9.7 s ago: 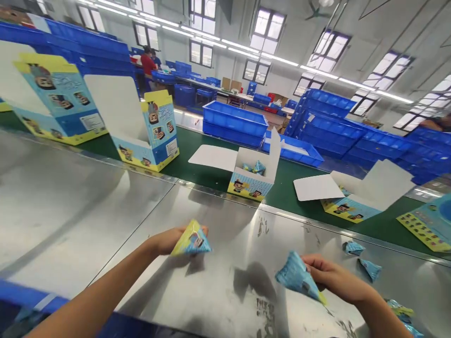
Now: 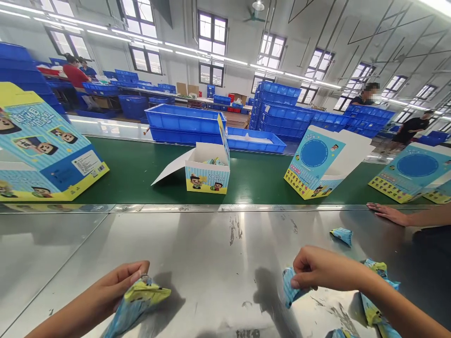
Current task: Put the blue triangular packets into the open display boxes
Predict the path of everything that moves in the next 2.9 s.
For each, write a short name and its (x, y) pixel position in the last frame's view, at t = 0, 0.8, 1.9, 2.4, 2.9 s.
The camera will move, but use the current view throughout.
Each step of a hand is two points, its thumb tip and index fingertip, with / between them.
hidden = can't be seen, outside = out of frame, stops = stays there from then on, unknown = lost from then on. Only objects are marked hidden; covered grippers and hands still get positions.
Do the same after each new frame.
blue triangular packet: (135, 304) (181, 292) (219, 290) (228, 294) (253, 302)
blue triangular packet: (292, 285) (320, 290) (348, 285) (380, 285) (388, 283)
left hand: (148, 271)/(133, 289) (183, 265)/(167, 282) (223, 258)/(212, 274) (233, 260)/(219, 275) (259, 267)/(240, 283)
right hand: (291, 286)/(308, 292) (338, 286)/(348, 296) (368, 282)/(372, 287) (397, 279)/(393, 284) (410, 278)/(406, 283)

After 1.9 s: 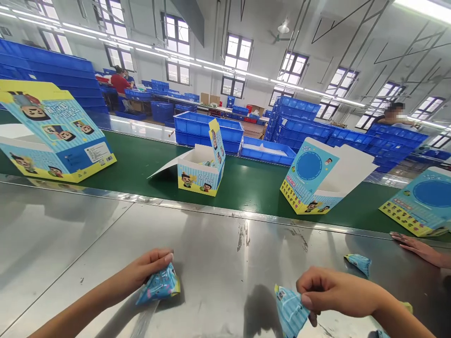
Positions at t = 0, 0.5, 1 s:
blue triangular packet: (160, 285) (163, 290) (183, 304)
blue triangular packet: (290, 310) (328, 319) (343, 319)
left hand: (173, 254)/(161, 268) (178, 257)/(165, 270) (201, 269)/(181, 282)
right hand: (307, 309)/(320, 319) (344, 314)/(348, 321) (364, 318)/(367, 325)

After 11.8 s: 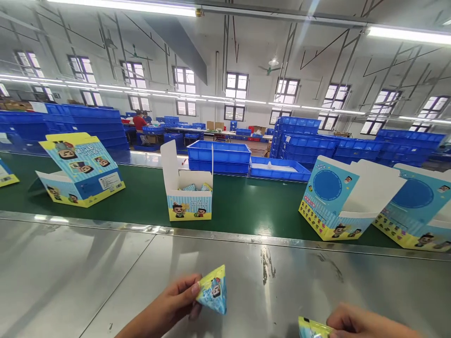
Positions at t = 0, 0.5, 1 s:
blue triangular packet: (214, 290) (235, 306) (253, 316)
left hand: (204, 281)/(200, 300) (226, 296)/(218, 312) (249, 305)/(237, 323)

